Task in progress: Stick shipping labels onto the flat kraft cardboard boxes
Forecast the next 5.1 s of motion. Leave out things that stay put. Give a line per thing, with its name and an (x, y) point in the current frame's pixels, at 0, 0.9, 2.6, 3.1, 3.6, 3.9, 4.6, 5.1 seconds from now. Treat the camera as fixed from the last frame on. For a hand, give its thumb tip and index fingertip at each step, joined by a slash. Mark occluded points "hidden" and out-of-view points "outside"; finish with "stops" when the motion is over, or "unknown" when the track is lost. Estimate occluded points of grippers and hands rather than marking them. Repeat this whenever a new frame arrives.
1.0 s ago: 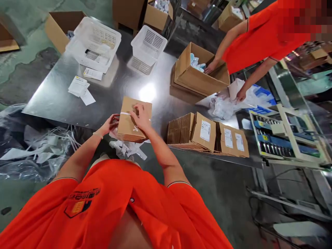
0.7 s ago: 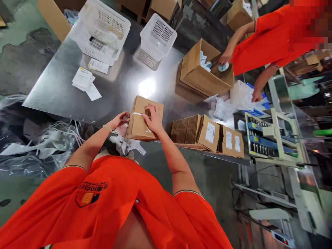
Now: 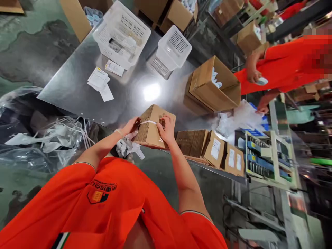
strip of shipping labels: hidden hidden (95, 161) (122, 140) (132, 158) (149, 159) (148, 165) (141, 154)
white shipping label: hidden hidden hidden hidden hidden (150, 149) (153, 120) (162, 120)
left hand: (139, 126)/(138, 124) (141, 124)/(140, 124) (98, 154)/(99, 150) (113, 121)/(113, 118) (141, 162)/(134, 148) (153, 174)/(146, 163) (149, 167)/(144, 160) (145, 140)/(141, 131)
right hand: (156, 122)/(159, 119) (157, 121)/(159, 119) (92, 135)/(89, 131) (128, 150)/(131, 141) (137, 157)/(133, 155) (163, 144)/(159, 145) (162, 113)/(164, 106) (152, 119)/(154, 106)

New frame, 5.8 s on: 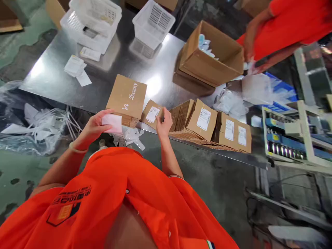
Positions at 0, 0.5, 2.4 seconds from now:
strip of shipping labels: (112, 124) (105, 135) (116, 127)
flat kraft box: (127, 97) (127, 97) (163, 101)
left hand: (115, 128)/(114, 112) (100, 128)/(98, 117) (120, 126)/(120, 121)
right hand: (152, 114)/(156, 110) (105, 131)/(107, 126) (171, 107)/(170, 106)

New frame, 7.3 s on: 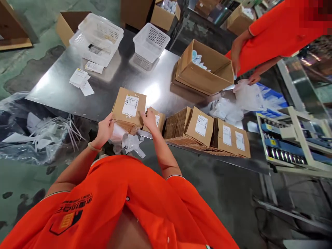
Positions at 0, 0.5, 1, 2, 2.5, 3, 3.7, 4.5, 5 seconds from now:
strip of shipping labels: (118, 131) (115, 130) (103, 135) (122, 128) (114, 136) (113, 137) (110, 140) (116, 134) (123, 129)
flat kraft box: (129, 107) (158, 121) (156, 123) (156, 123) (156, 123) hidden hidden hidden hidden
flat kraft box: hidden (128, 107) (128, 107) (128, 107) (128, 107) (160, 115) (155, 121) stops
white shipping label: (130, 106) (158, 120) (156, 123) (156, 123) (156, 123) hidden hidden hidden hidden
white shipping label: hidden hidden hidden (131, 106) (129, 106) (160, 115) (155, 120) stops
left hand: (116, 120)/(115, 115) (108, 118)/(104, 112) unknown
right hand: (141, 111)/(143, 111) (161, 123)/(164, 119) (109, 142)/(112, 138) (138, 98)/(138, 99) (121, 102)/(128, 95) (170, 116)/(170, 114) (110, 134)/(112, 132) (117, 131)/(119, 134) (137, 99)/(137, 98)

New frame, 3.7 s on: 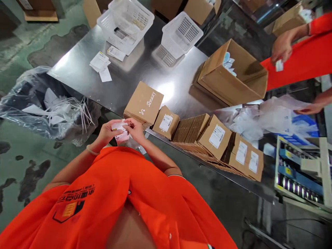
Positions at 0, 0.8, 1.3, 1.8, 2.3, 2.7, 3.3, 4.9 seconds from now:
strip of shipping labels: (121, 131) (127, 126) (134, 123) (125, 123) (127, 122) (133, 128) (123, 128) hidden
flat kraft box: (145, 102) (145, 102) (145, 102) (145, 102) (145, 102) (150, 102) (171, 123) (171, 123)
white shipping label: hidden hidden (145, 102) (145, 104) (148, 99) (152, 102) (171, 123) (171, 123)
left hand: (124, 130)/(121, 120) (133, 127)/(129, 120) (132, 136)/(128, 135) (125, 117)/(124, 107) (127, 112)/(125, 105) (135, 118)/(136, 111) (123, 120)/(119, 110) unknown
right hand: (122, 125)/(124, 123) (129, 124)/(130, 127) (154, 94)/(155, 93) (141, 92)/(142, 87) (130, 103)/(139, 92) (161, 107)/(164, 104) unknown

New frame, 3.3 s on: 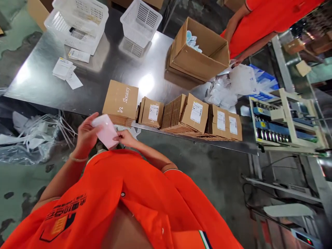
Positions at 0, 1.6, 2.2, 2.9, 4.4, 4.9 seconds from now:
strip of shipping labels: (106, 131) hidden (118, 128) (106, 135) (113, 129) (112, 126)
flat kraft box: (121, 100) (121, 100) (153, 102) (152, 113) (152, 113) hidden
flat kraft box: hidden hidden (121, 101) (121, 101) (124, 101) (154, 111)
white shipping label: hidden (122, 101) (154, 103) (152, 113) (152, 113) hidden
white shipping label: hidden hidden hidden hidden (126, 100) (154, 111)

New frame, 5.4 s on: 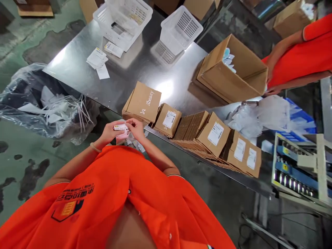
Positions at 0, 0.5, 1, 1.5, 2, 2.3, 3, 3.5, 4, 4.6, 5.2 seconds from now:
strip of shipping labels: (121, 132) (138, 122) (126, 133) (134, 125) (124, 126) (121, 129) (133, 123) (131, 124) (129, 125) (119, 124) (125, 127)
flat kraft box: (145, 101) (145, 101) (145, 101) (160, 107) (170, 121) (170, 121) (170, 121) (170, 121) hidden hidden hidden
flat kraft box: hidden hidden hidden (144, 101) (144, 101) (144, 101) (144, 101) (144, 101) (175, 115) (171, 120) (171, 120)
white shipping label: hidden (143, 112) (144, 102) (161, 108) (170, 121) (170, 121) (170, 121) (170, 121) hidden hidden hidden
white shipping label: hidden hidden hidden hidden hidden hidden (145, 101) (146, 99) (173, 115) (171, 120) (171, 120)
left hand: (126, 130)/(124, 122) (140, 132)/(137, 128) (128, 129)/(126, 132) (137, 121)/(138, 116) (125, 117)/(122, 110) (120, 121)/(119, 116) (134, 127)/(132, 126) unknown
right hand: (125, 123)/(126, 123) (150, 107)/(148, 110) (142, 94)/(150, 85) (171, 111)/(169, 110) (128, 132)/(130, 130) (122, 123)/(124, 122) (154, 95)/(152, 95) (132, 98)/(140, 91) (184, 117)/(184, 114) (121, 121)/(122, 118) (133, 120)/(131, 122)

